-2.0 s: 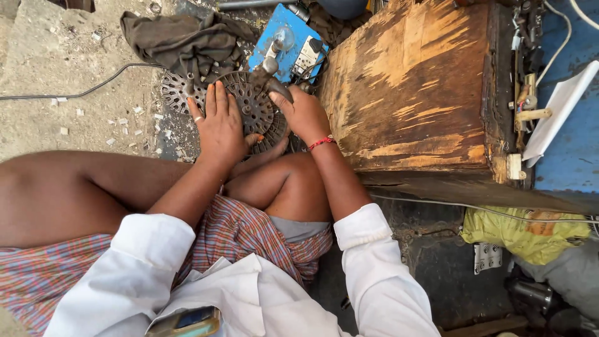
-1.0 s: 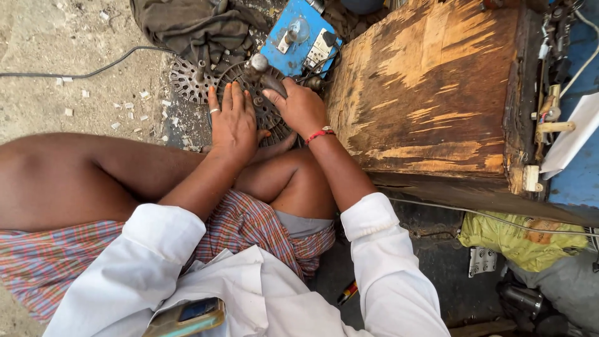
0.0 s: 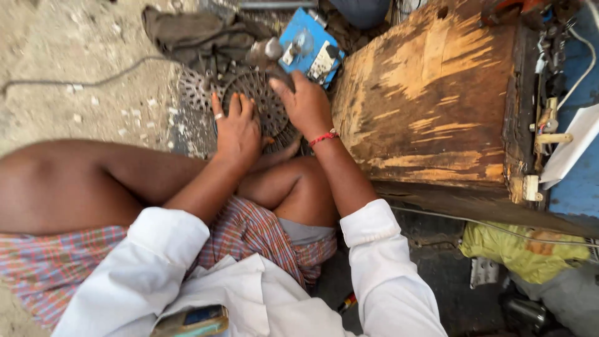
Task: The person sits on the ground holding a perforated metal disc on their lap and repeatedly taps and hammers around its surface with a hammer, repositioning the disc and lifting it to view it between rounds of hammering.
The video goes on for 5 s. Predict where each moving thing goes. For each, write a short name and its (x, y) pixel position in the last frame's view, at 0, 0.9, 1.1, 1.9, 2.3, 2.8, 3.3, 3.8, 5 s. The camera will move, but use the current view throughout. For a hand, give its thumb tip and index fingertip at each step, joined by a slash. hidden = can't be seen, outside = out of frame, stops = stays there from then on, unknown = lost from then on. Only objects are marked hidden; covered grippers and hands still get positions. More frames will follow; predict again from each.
hammer with wooden handle: (276, 69) (302, 68) (321, 87) (300, 97) (300, 97) (302, 96) (294, 106) (289, 121) (273, 110)
left hand: (269, 141)/(250, 98) (267, 135)/(250, 98) (258, 132)/(243, 92) (242, 109)/(243, 100) (242, 108)/(240, 98) (244, 105)/(231, 93) (207, 112)/(199, 94) (241, 104)/(221, 93) (242, 93)/(240, 96)
right hand: (271, 81)/(285, 80) (299, 78)/(301, 92) (314, 94)/(316, 102) (293, 104)/(308, 103) (293, 103)/(307, 104) (295, 104)/(308, 104) (286, 114)/(301, 110) (287, 133)/(308, 136) (273, 127)/(293, 120)

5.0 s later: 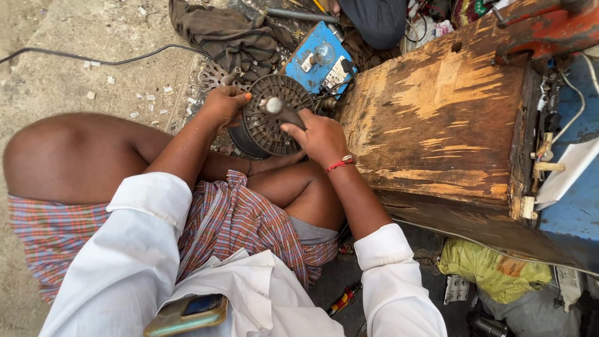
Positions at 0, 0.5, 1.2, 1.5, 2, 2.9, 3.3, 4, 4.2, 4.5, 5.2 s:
hammer with wooden handle: (285, 114) (307, 113) (307, 120) (303, 116) (340, 107) (323, 97) (320, 101) (297, 119) (308, 126) (318, 128) (304, 121)
left hand: (254, 94)/(251, 96) (253, 95)/(250, 99) (251, 95)/(247, 99) (252, 95)/(249, 100) (259, 98)/(258, 82) (247, 113)/(240, 101) (248, 107)/(239, 98) (258, 137)/(250, 86) (260, 146)/(257, 88) (251, 144)/(272, 97) (263, 140)/(244, 80)
right hand: (283, 130)/(301, 126) (295, 125)/(302, 117) (297, 130)/(302, 119) (291, 128)/(302, 120) (336, 115)/(333, 115) (316, 105)/(319, 102) (311, 105)/(317, 103) (294, 130)/(306, 141) (305, 136)/(315, 148) (314, 136)/(318, 148) (300, 129)/(310, 143)

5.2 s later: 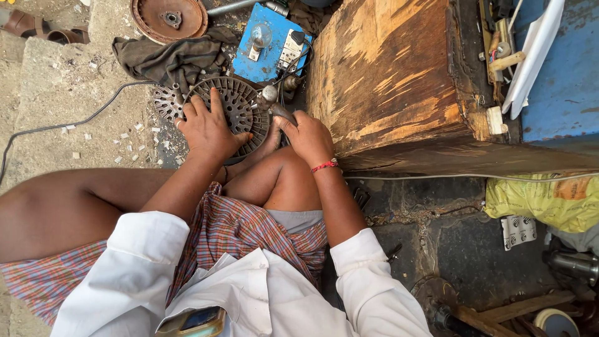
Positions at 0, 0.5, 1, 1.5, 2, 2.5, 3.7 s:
hammer with wooden handle: (278, 109) (289, 95) (271, 103) (285, 90) (275, 90) (273, 82) (261, 89)
left hand: (248, 141)/(210, 90) (257, 142)/(221, 90) stops
right hand: (276, 118)/(294, 127) (286, 105)/(297, 110) (274, 114)/(292, 116) (281, 102)/(293, 107) (276, 103)/(291, 103) (272, 93)/(285, 94) (264, 96)/(283, 100)

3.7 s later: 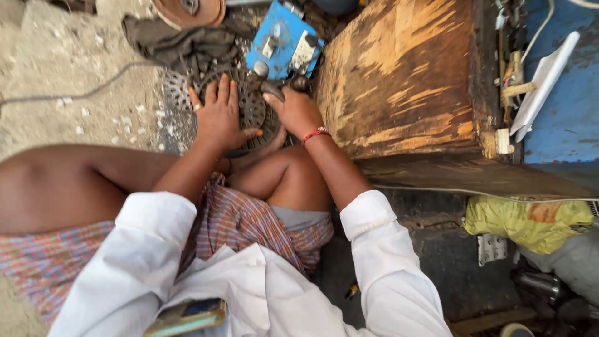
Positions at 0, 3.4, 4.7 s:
hammer with wooden handle: (268, 86) (273, 134) (286, 102)
perforated metal disc with shaft: (240, 107) (218, 108) (213, 111)
left hand: (259, 134)/(230, 80) outside/(156, 311) (204, 111)/(206, 105)
right hand: (271, 94)/(288, 100) (289, 96)/(281, 107) (297, 90)/(277, 98)

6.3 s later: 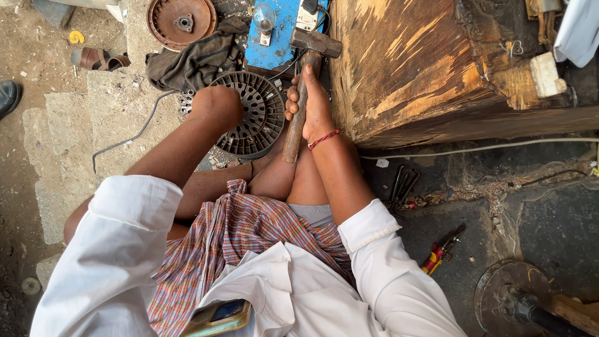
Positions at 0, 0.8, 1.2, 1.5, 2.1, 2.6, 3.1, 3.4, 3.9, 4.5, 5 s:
hammer with wooden handle: (306, 84) (310, 81) (301, 85) (300, 72) (294, 55) (288, 79) (295, 56) (294, 59) (289, 72) (294, 61) (291, 63)
perforated metal disc with shaft: (241, 112) (248, 111) (249, 109) (252, 106) (264, 106) (267, 104) (266, 104) (263, 105) stops
left hand: (230, 113)/(225, 108) (246, 108)/(238, 104) (250, 109)/(240, 105) (255, 110)/(241, 102) (275, 106)/(253, 81) (277, 107)/(256, 83) (274, 111)/(255, 87) (272, 112)/(253, 88) stops
right hand: (312, 63)/(295, 80) (316, 59)/(300, 77) (297, 65)/(291, 84) (287, 73)/(295, 86) (288, 79)/(307, 73) (292, 84)/(313, 79) (293, 78)/(309, 73) (293, 78)/(312, 74) (289, 83)/(311, 81) (290, 79)/(310, 72) (289, 79)/(310, 75)

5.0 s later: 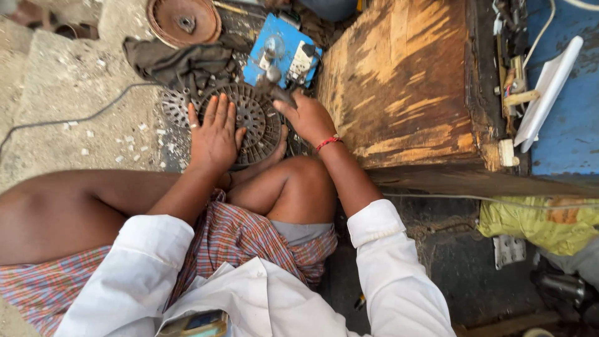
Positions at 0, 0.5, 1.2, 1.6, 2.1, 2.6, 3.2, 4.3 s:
hammer with wooden handle: (278, 92) (285, 76) (270, 96) (270, 92) (301, 113) (308, 113) (306, 117) (291, 123)
perforated metal disc with shaft: (240, 122) (239, 119) (242, 121) (243, 120) (242, 129) (242, 129) (242, 129) (208, 107)
left hand: (242, 129)/(230, 101) (241, 124)/(229, 97) (243, 123)/(232, 96) (245, 123)/(235, 96) (230, 134)/(224, 118) outside (263, 312)/(281, 294) (207, 108)/(197, 110)
right hand: (275, 105)/(291, 106) (281, 92)/(292, 96) (271, 106)/(290, 108) (269, 102)/(287, 107) (312, 96)/(292, 111) (322, 99)/(302, 111) (317, 103)/(298, 114) (302, 107)/(283, 119)

